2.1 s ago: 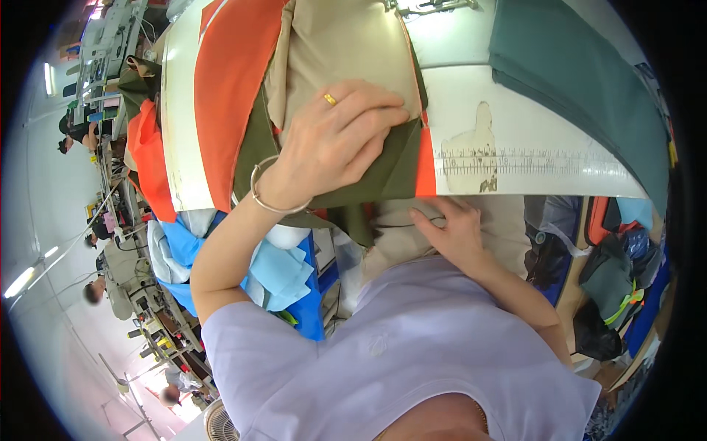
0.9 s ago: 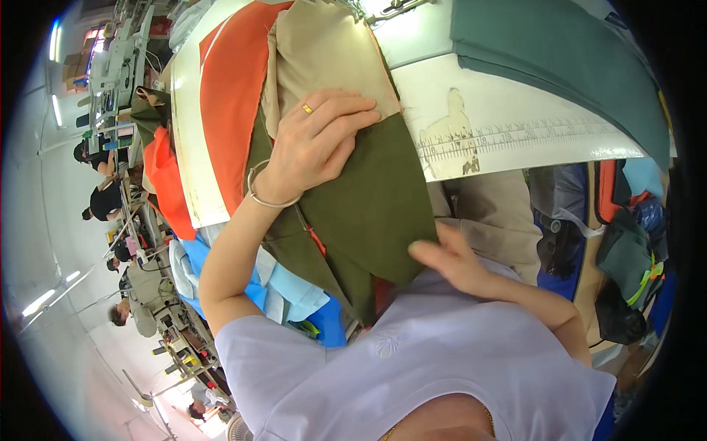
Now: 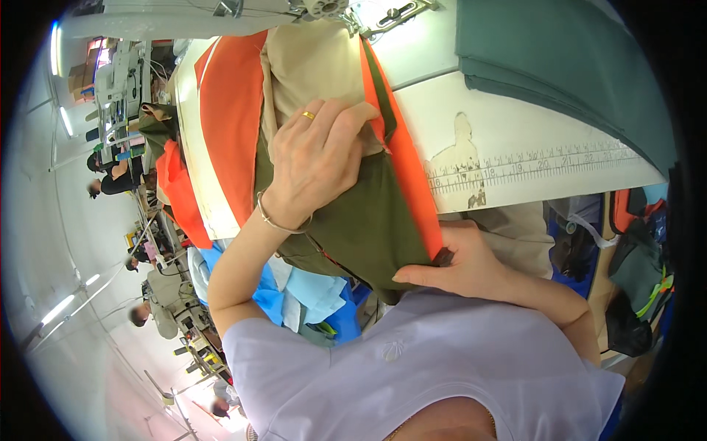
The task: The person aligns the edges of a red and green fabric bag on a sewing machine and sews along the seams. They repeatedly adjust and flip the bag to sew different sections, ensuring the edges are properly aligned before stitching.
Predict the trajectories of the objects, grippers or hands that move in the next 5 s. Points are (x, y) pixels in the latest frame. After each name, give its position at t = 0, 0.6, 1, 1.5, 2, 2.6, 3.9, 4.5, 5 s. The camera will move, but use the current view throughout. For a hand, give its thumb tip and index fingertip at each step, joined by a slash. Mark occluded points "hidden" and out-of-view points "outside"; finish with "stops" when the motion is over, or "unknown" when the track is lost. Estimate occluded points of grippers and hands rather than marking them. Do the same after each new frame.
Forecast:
orange, olive and beige fabric bag: (331, 165) (324, 164) (319, 158) (309, 141) (314, 142) (319, 141) (310, 138) (303, 149) (301, 152)
left hand: (348, 134)/(370, 110) (371, 128)/(385, 114) (376, 124)/(386, 114) (374, 131)/(384, 116) (372, 131)/(397, 108) (356, 87)/(376, 62) (353, 74)/(357, 60) (350, 77)/(363, 62) (358, 79)/(367, 65)
right hand: (399, 277)/(404, 252) (404, 268)/(419, 276) (428, 256)/(441, 239) (448, 130)/(421, 110) (453, 140)/(421, 116) (438, 85)/(407, 68) (419, 128)/(390, 110) (417, 136)/(405, 120) (399, 75)/(392, 62)

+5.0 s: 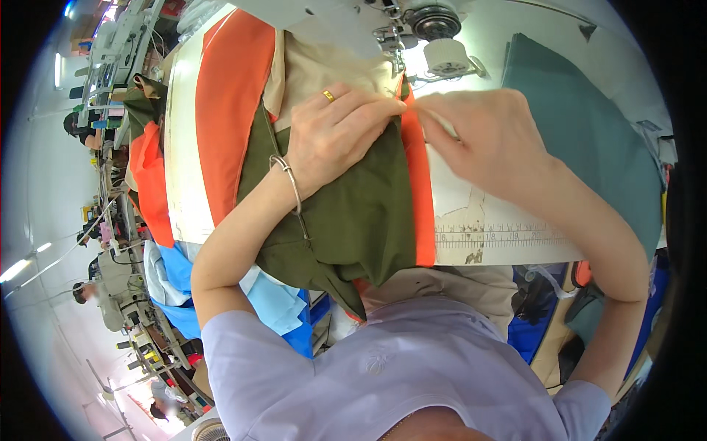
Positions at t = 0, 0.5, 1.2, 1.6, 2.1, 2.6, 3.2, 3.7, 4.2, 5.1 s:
orange, olive and beige fabric bag: (309, 176) (309, 174) (311, 167) (324, 158) (315, 157) (318, 165) (314, 191) (303, 279) (297, 334) (315, 260)
left hand: (382, 115)/(400, 106) (383, 112)/(392, 101) (376, 120)/(399, 107) (373, 110)/(400, 97) (374, 90)/(405, 86) (356, 93)/(390, 78) (260, 231)/(242, 199) (274, 297)/(267, 276) (233, 364)/(259, 338) (299, 309)/(295, 275)
right hand: (429, 126)/(425, 110) (434, 115)/(430, 104) (437, 178)/(436, 169) (438, 168)/(435, 158) (415, 156)/(423, 133) (418, 155)/(427, 141) (408, 278)/(413, 247) (352, 328)/(346, 311) (324, 327)/(325, 285) (377, 307)/(368, 262)

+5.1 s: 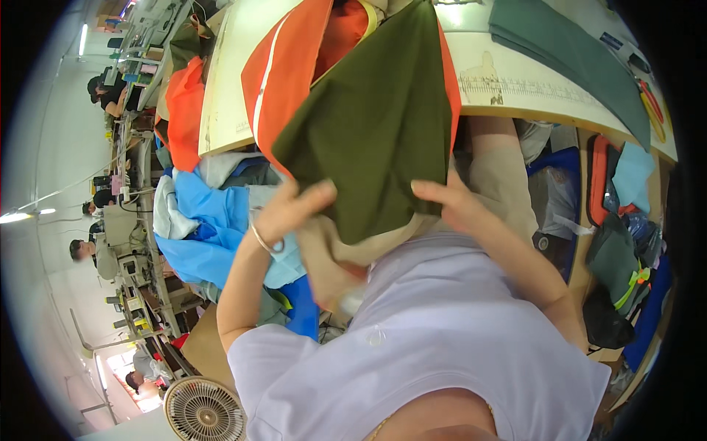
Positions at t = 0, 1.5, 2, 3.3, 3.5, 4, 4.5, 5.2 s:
orange, olive and beige fabric bag: (353, 138) (359, 98) (357, 89) (362, 83) (363, 80) (364, 71) (362, 76) (361, 69)
left hand: (331, 189)/(326, 168) (315, 45)/(299, 32) (425, 62)/(430, 42) (425, 57)/(437, 38) (426, 42)/(435, 24) (421, 90)/(435, 57) (414, 92)/(440, 75) (413, 41)/(429, 34)
right hand: (414, 179)/(401, 155) (393, 197)/(382, 196) (400, 224)/(396, 221) (404, 215)/(397, 205) (410, 185)/(405, 177) (419, 180)/(418, 168) (413, 225)/(405, 212) (413, 157)/(405, 156)

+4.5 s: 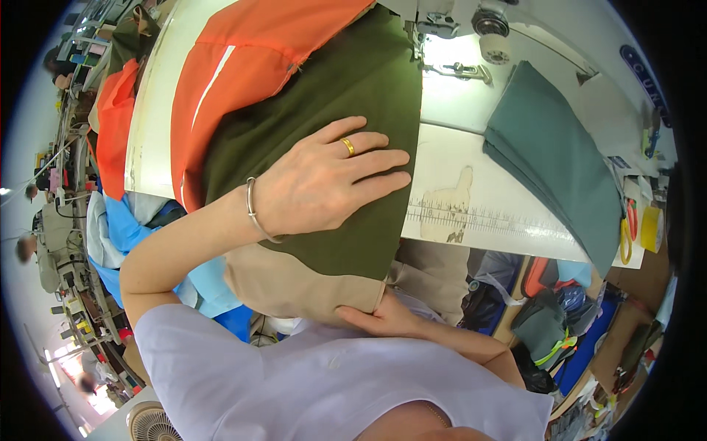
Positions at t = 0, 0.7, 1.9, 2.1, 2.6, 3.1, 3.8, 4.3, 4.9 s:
orange, olive and beige fabric bag: (304, 143) (303, 142) (295, 127) (291, 129) (252, 26) (276, 142) (281, 182) (311, 175) (322, 182)
left hand: (362, 189)/(401, 178) (381, 111)/(404, 106) (365, 182)/(390, 168) (380, 142)/(403, 132) (380, 184)/(419, 160) (249, 267)/(271, 263) (329, 232)/(364, 213) (313, 161)/(327, 148) (335, 129)/(352, 108)
right hand: (337, 314)/(331, 294) (345, 265)/(337, 252) (348, 259)/(336, 270) (366, 231)/(339, 222) (413, 218)/(365, 188) (334, 291)/(327, 278) (341, 305)/(338, 310) (349, 240)/(358, 214) (341, 261)/(332, 240)

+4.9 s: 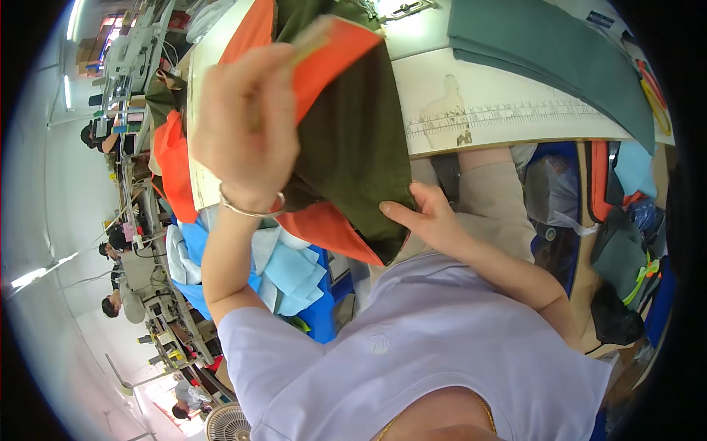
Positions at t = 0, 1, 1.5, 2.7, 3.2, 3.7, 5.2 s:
orange, olive and beige fabric bag: (326, 127) (324, 131) (318, 138) (311, 105) (311, 104) (311, 111) (292, 71)
left hand: (301, 77)/(289, 56) (373, 191)/(394, 161) (385, 194)/(409, 160) (383, 114)/(407, 77) (362, 104)/(382, 75) (369, 130)/(393, 105) (371, 51)/(370, 40)
right hand: (382, 206)/(372, 191) (402, 244)/(413, 236) (411, 247)/(416, 241) (426, 206)/(433, 207) (438, 177)/(417, 153) (437, 176)/(419, 154) (414, 100)/(397, 86)

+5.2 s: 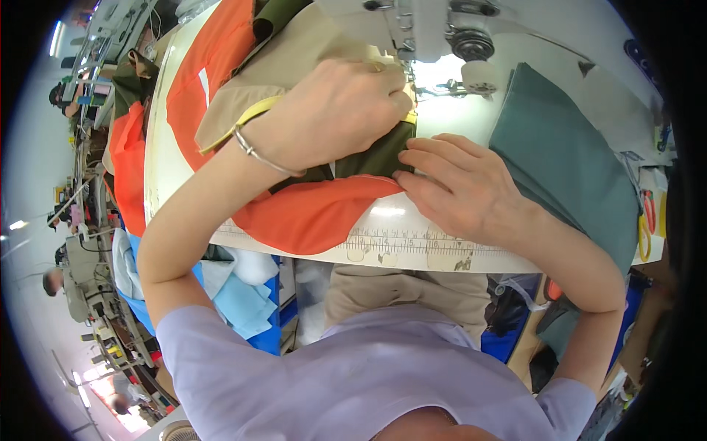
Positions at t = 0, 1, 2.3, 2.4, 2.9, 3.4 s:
orange, olive and beige fabric bag: (287, 116) (296, 122) (280, 116) (281, 111) (279, 106) (283, 97)
left hand: (389, 114)/(394, 102) (373, 110)/(397, 104) (372, 89)/(405, 85) (371, 85)/(404, 82) (368, 83)/(397, 83) (372, 78)/(395, 80)
right hand: (421, 191)/(410, 174) (417, 196)/(405, 177) (421, 169)/(414, 143) (419, 166)/(414, 138) (474, 77)/(481, 60) (482, 48)/(485, 42)

